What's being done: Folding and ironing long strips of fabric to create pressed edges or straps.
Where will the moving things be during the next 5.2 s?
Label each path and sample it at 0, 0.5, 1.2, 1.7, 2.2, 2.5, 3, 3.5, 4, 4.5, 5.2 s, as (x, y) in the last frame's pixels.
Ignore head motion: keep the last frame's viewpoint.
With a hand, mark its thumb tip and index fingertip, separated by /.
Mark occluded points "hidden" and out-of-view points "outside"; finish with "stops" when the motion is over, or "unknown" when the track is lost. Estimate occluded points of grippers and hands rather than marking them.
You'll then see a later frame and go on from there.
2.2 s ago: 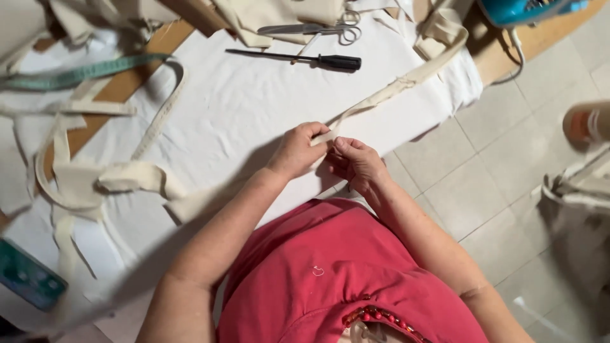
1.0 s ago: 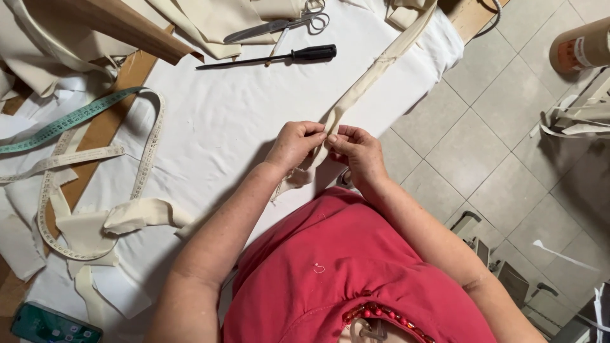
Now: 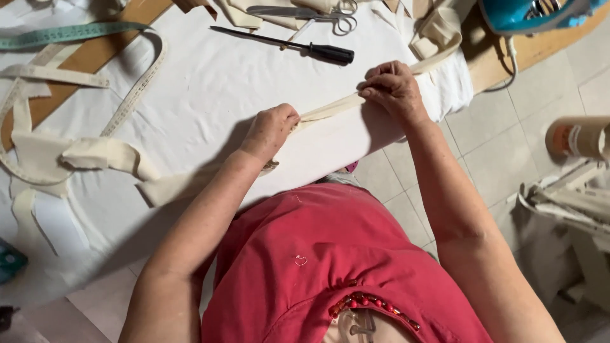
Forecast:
long cream fabric strip: (315, 115) (317, 112) (345, 102) (360, 99) (366, 99) (366, 98) (368, 97) (366, 98) (360, 97) (331, 116) (334, 109)
teal steam iron: (534, 16) (534, 16) (534, 16) (534, 16) (534, 16) (534, 16) (534, 16) (534, 16) (493, 87) (411, 134) (407, 113)
left hand: (298, 119)/(295, 122) (298, 117)/(295, 109) (309, 109)/(331, 110) (315, 103)/(349, 104) (320, 103)/(356, 104) (319, 104)/(351, 108) (327, 103)/(346, 105) (315, 107)/(353, 107) (316, 111)/(343, 106) (311, 112)/(345, 105) (296, 118)/(311, 119)
right hand: (363, 92)/(361, 85) (365, 85)/(366, 79) (368, 94)/(368, 89) (368, 92)/(368, 86) (368, 91)/(370, 86) (370, 89)/(371, 85) (384, 108)/(378, 96) (519, 44)/(549, 35) (498, 100)/(506, 88) (407, 130)/(414, 110) (415, 118)/(407, 85)

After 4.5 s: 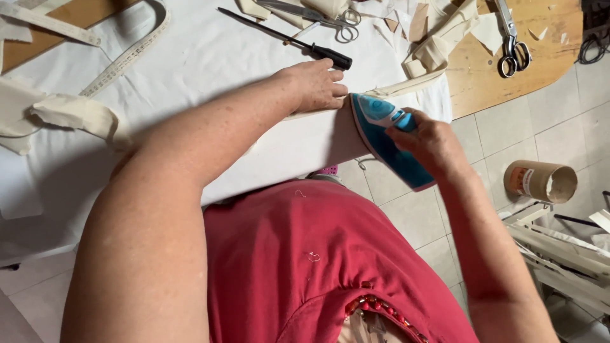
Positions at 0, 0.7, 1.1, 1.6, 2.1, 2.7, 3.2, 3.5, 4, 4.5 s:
long cream fabric strip: (319, 112) (324, 105) (323, 104) (323, 105) (318, 106) (312, 106) (300, 110) (289, 113) (267, 117) (239, 116)
teal steam iron: (393, 138) (391, 119) (388, 115) (393, 116) (385, 115) (373, 114) (364, 111) (354, 109) (342, 108) (342, 108)
left hand: (301, 105)/(334, 104) (285, 108)/(300, 111) (297, 105)/(304, 107) (294, 105)/(306, 110) (292, 102)/(299, 107) (291, 103)/(301, 109) (284, 106)/(293, 112) (274, 112)/(281, 112) (257, 126)/(256, 113) (82, 136)/(87, 129)
right hand: (390, 132)/(398, 116) (398, 124)/(394, 93) (394, 124)/(389, 87) (400, 126)/(395, 90) (392, 123)/(387, 87) (380, 123)/(373, 88) (370, 121)/(361, 86) (361, 120)/(349, 85) (349, 120)/(337, 86) (348, 119)/(336, 89)

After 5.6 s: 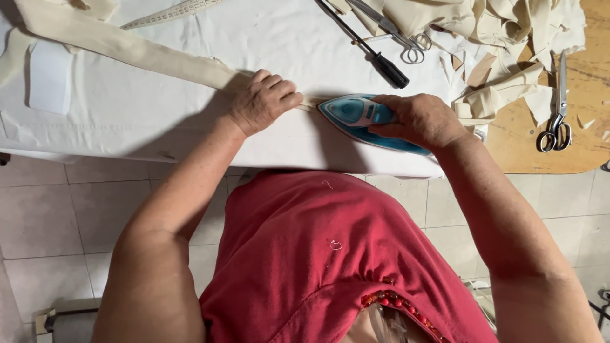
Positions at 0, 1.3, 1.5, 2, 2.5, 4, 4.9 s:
long cream fabric strip: (303, 101) (302, 102) (301, 103) (299, 101) (288, 99) (258, 99) (232, 92)
teal steam iron: (372, 122) (368, 120) (369, 120) (363, 118) (348, 117) (322, 107) (311, 104)
left hand: (289, 88)/(296, 97) (291, 90)/(290, 100) (288, 92)/(286, 101) (289, 96)/(286, 103) (278, 92)/(277, 99) (248, 96)/(239, 92) (170, 71)/(176, 76)
right hand: (374, 135)/(373, 99) (369, 132)/(368, 97) (371, 132)/(370, 96) (365, 132)/(365, 97) (350, 128)/(351, 94) (326, 122)/(325, 86) (316, 116)/(312, 84)

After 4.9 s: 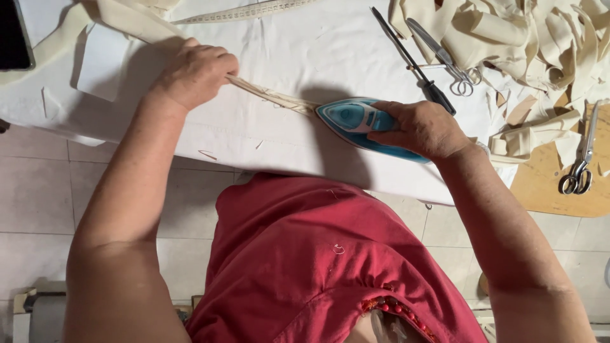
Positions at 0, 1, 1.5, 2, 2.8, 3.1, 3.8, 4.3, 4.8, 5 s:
long cream fabric strip: (281, 99) (279, 97) (290, 98) (334, 122) (346, 118) (356, 123) (421, 152) (402, 153) (385, 148) (380, 144)
teal steam iron: (370, 126) (363, 126) (406, 156) outside outside stops
left hand: (227, 72)/(232, 78) (251, 77)/(256, 87) (265, 106)/(272, 87) (327, 143)/(333, 123) (317, 159)/(322, 145) (336, 143)/(345, 119) (386, 147)/(408, 144) (384, 146)/(383, 141) (204, 93)/(207, 108) (183, 100)/(171, 109)
right hand: (374, 139)/(371, 106) (367, 137)/(365, 107) (404, 165)/(409, 140) outside (558, 188)/(575, 196) (437, 145)/(459, 131) (522, 145)/(525, 145) (427, 146)/(435, 143) (418, 153)/(423, 150) (419, 153)/(424, 150)

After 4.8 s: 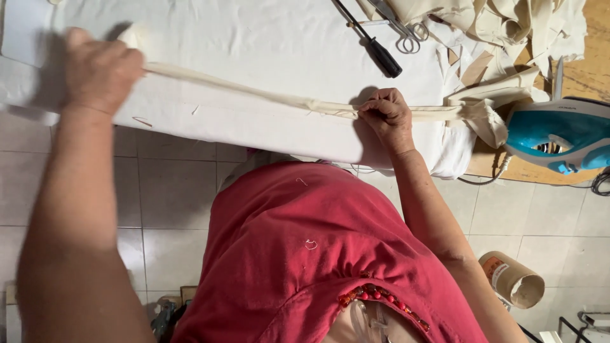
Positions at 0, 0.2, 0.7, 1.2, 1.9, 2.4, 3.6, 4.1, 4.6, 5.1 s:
long cream fabric strip: (329, 109) (325, 106) (322, 107) (323, 108) (317, 103) (315, 96) (327, 100) (327, 96) (322, 98) (332, 91)
left hand: (130, 53)/(132, 68) (113, 63)/(97, 70) (306, 110)/(303, 103) (307, 113)/(303, 109) (307, 95)/(301, 101) (310, 90)/(303, 96) (320, 102)/(314, 93) (319, 101)/(311, 95) (312, 98)/(306, 84) (308, 78)/(319, 91)
right hand: (361, 111)/(364, 107) (362, 112)/(364, 107) (360, 110)/(364, 105) (359, 110)/(364, 105) (329, 119)/(331, 120) (310, 98)/(309, 111) (317, 104)/(316, 113) (381, 108)/(390, 103) (372, 108)/(391, 106) (374, 103)/(376, 104)

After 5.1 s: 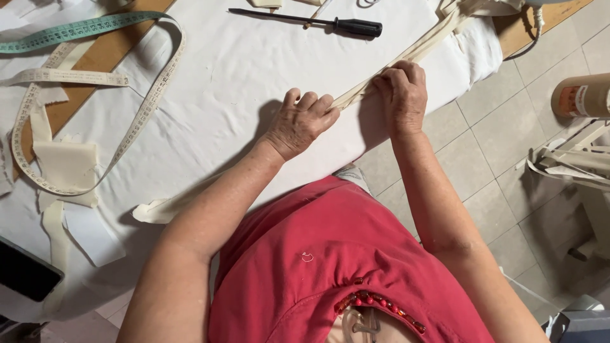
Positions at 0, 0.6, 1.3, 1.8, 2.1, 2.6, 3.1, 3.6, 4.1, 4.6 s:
long cream fabric strip: (343, 100) (354, 94) (354, 94) (354, 94) (354, 93) (354, 94) (355, 93) (366, 84) (368, 85) (359, 94)
small silver scissors: (365, 3) (365, 3) (365, 3) (365, 3) (365, 3) (365, 3) (365, 3) (365, 3) (365, 3) outside
left hand: (316, 107)/(333, 110) (312, 113)/(350, 98) (312, 111)/(348, 102) (310, 109)/(350, 102) (318, 115)/(351, 101) (315, 115)/(347, 102) (329, 112)/(345, 105) (331, 89)/(344, 95) (350, 93)/(351, 97) (348, 100)/(348, 103)
right hand: (381, 76)/(385, 75) (381, 77)/(384, 76) (378, 81)/(374, 79) (376, 83)/(373, 78) (372, 86)/(373, 78) (373, 85)/(375, 77) (366, 98)/(371, 94) (385, 40)/(382, 31) (445, 30)/(453, 15) outside

